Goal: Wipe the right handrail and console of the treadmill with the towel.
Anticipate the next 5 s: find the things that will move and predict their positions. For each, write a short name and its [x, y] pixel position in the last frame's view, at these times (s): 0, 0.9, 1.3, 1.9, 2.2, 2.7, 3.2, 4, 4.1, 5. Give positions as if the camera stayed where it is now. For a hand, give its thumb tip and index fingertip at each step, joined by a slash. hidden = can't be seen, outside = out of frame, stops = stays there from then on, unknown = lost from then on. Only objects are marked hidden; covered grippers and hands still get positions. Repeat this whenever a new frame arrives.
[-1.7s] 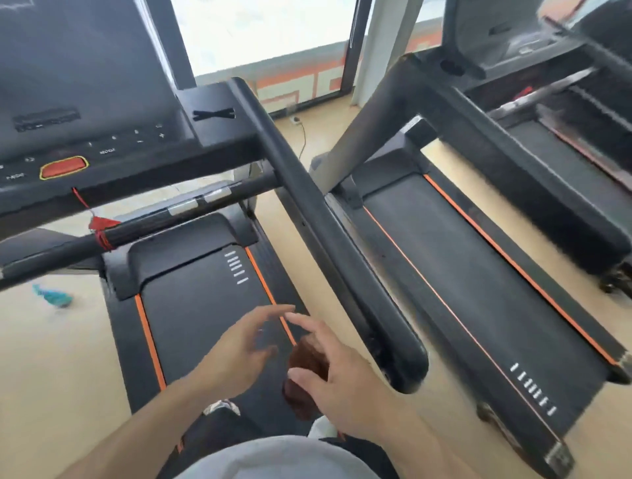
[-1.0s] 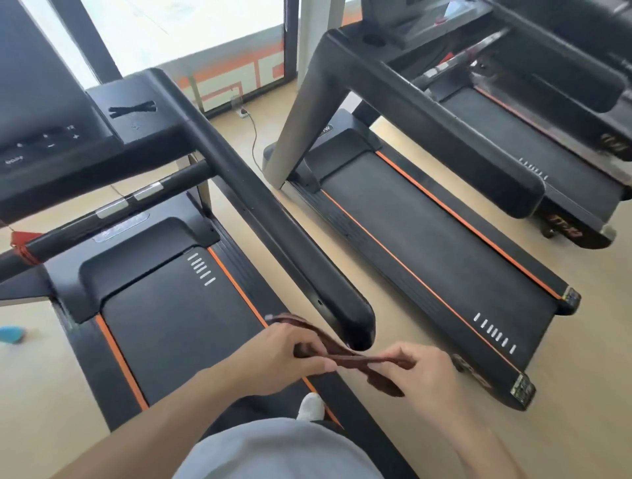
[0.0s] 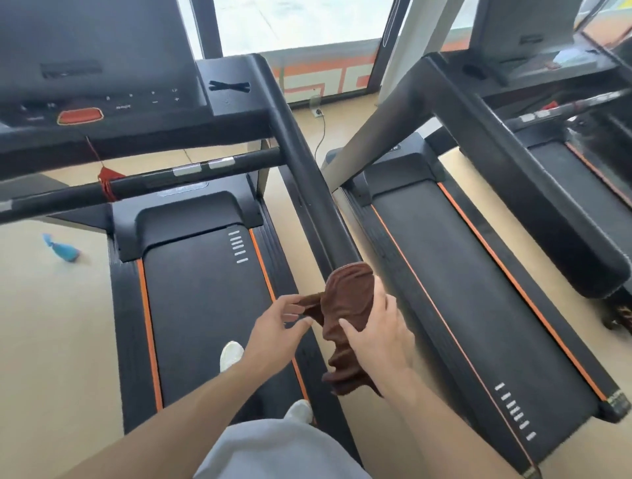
brown towel: [346, 311] [295, 191] [325, 246] [381, 348] [355, 331] [337, 312] [303, 195] [253, 111] [246, 108] [252, 80]
left hand: [310, 318]/[306, 300] [248, 227]/[250, 223] [241, 251]/[244, 248] [334, 359]/[337, 354] [324, 362]/[331, 355] [295, 284]/[297, 278] [232, 175]/[233, 166] [208, 136]/[210, 127] [206, 143]/[210, 134] [195, 151]/[198, 147]
right hand: [342, 315]/[382, 276] [293, 131]/[305, 136] unknown

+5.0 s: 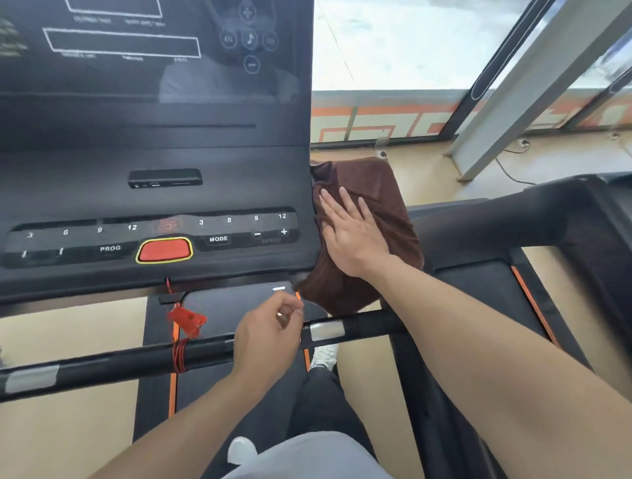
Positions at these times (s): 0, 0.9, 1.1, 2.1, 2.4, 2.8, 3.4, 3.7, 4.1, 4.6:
brown towel: [380, 212] [359, 226] [365, 243] [375, 206] [372, 207] [376, 243] [329, 415] [346, 473] outside outside
left hand: [297, 311]/[303, 311] [308, 298]/[312, 298] [309, 296]/[312, 299] [312, 301]/[314, 301] [311, 301]/[315, 301] [310, 366]/[315, 368] outside/[292, 416] outside outside outside
right hand: [328, 223]/[323, 193] [369, 178]/[385, 161] [380, 211]/[398, 191] [321, 195]/[316, 170] [320, 189]/[315, 164] [338, 270]/[331, 252] [340, 450]/[318, 436] outside outside outside

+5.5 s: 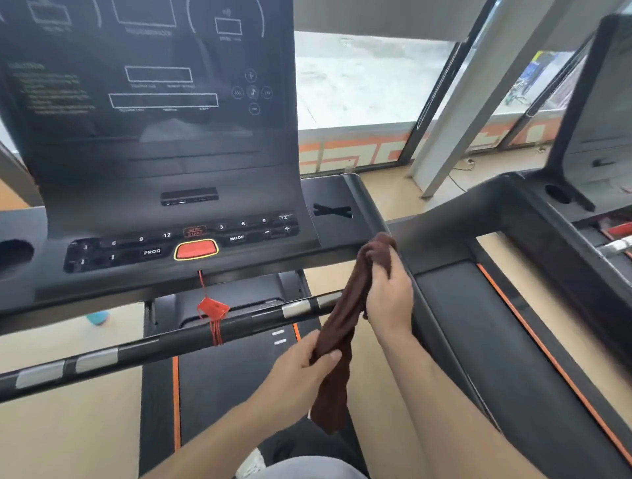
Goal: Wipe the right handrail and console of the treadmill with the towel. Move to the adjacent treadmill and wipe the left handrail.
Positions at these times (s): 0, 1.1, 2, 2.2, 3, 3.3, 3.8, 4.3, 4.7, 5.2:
brown towel: [344, 321] [329, 236] [368, 467] outside outside outside outside outside outside outside
left hand: [336, 352]/[344, 344] [324, 262]/[324, 259] outside outside outside outside outside outside outside outside/[613, 300]
right hand: [380, 249]/[374, 241] [311, 192]/[304, 190] [393, 463]/[377, 446] outside outside outside outside outside outside outside/[623, 298]

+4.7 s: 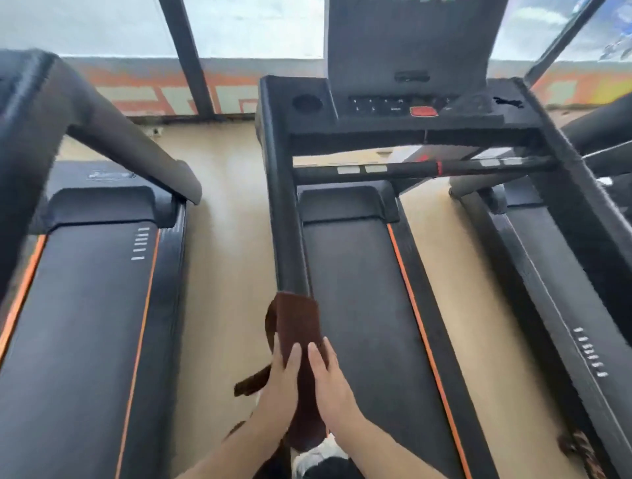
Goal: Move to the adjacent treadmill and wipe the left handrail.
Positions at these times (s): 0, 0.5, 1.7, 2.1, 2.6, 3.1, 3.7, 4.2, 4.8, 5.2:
brown towel: [298, 336] [294, 278] [306, 352] [288, 296] [287, 230] [285, 181] [316, 369] [356, 362] [338, 153] [334, 206]
left hand: [297, 340]/[284, 330] [289, 220]/[279, 220] [296, 363]/[290, 342] [279, 301]/[284, 290] [290, 171]/[272, 156] [301, 185]/[294, 160] [325, 378]/[289, 352] [431, 344]/[375, 315] [360, 200]/[327, 186] [358, 225]/[343, 219]
right hand: [312, 342]/[324, 334] [301, 225]/[305, 223] [320, 364]/[322, 337] [292, 295]/[288, 268] [299, 184]/[290, 202] [300, 208]/[283, 224] [332, 388]/[321, 393] [393, 289]/[388, 289] [336, 128]/[327, 126] [325, 194]/[308, 163]

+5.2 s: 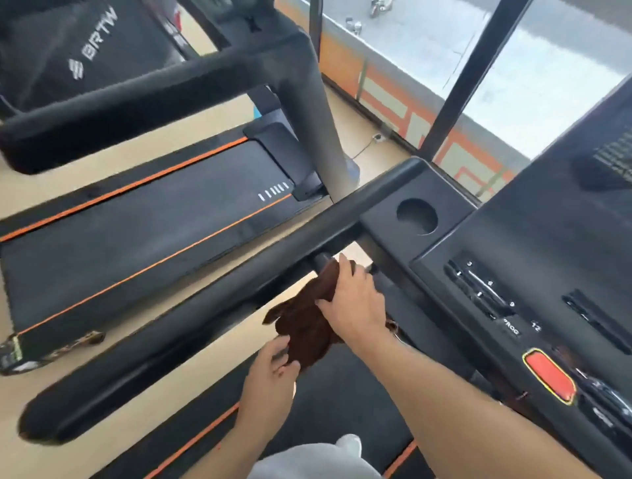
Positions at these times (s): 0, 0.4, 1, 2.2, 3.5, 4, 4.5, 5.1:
brown towel: [311, 318] [364, 343] [384, 359] [424, 392] [419, 198] [421, 201] [419, 203] [437, 191]
left hand: [294, 361]/[294, 339] [354, 404]/[351, 389] [353, 375]/[347, 355] [402, 373]/[397, 360] [368, 238]/[371, 216] [373, 245]/[376, 227] [358, 249]/[363, 232] [360, 233]/[354, 207]
right hand: [317, 300]/[343, 259] [358, 332]/[362, 347] [387, 365]/[393, 328] [427, 419]/[429, 373] [393, 221]/[401, 209] [406, 226]/[406, 232] [393, 220]/[398, 230] [393, 181]/[406, 165]

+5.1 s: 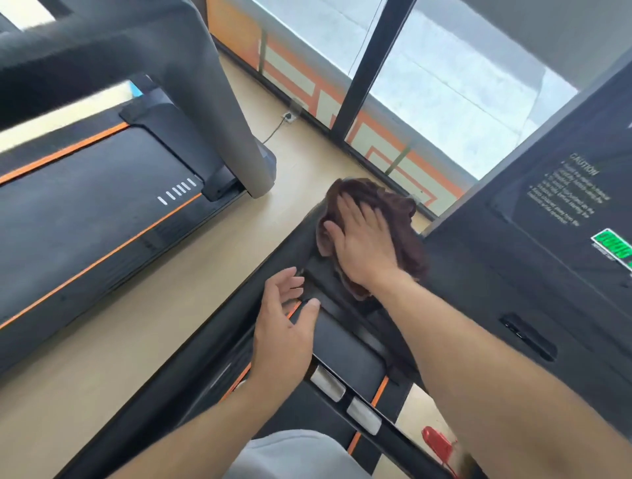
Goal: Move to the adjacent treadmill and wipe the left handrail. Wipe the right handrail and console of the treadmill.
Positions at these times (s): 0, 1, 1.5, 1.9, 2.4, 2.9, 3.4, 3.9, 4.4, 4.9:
brown towel: [380, 227] outside outside outside outside outside outside outside outside outside
left hand: [311, 302]/[299, 272] [316, 375]/[369, 387] outside outside outside outside outside/[455, 471] outside outside outside
right hand: [334, 220]/[342, 195] outside outside outside outside outside outside outside outside outside

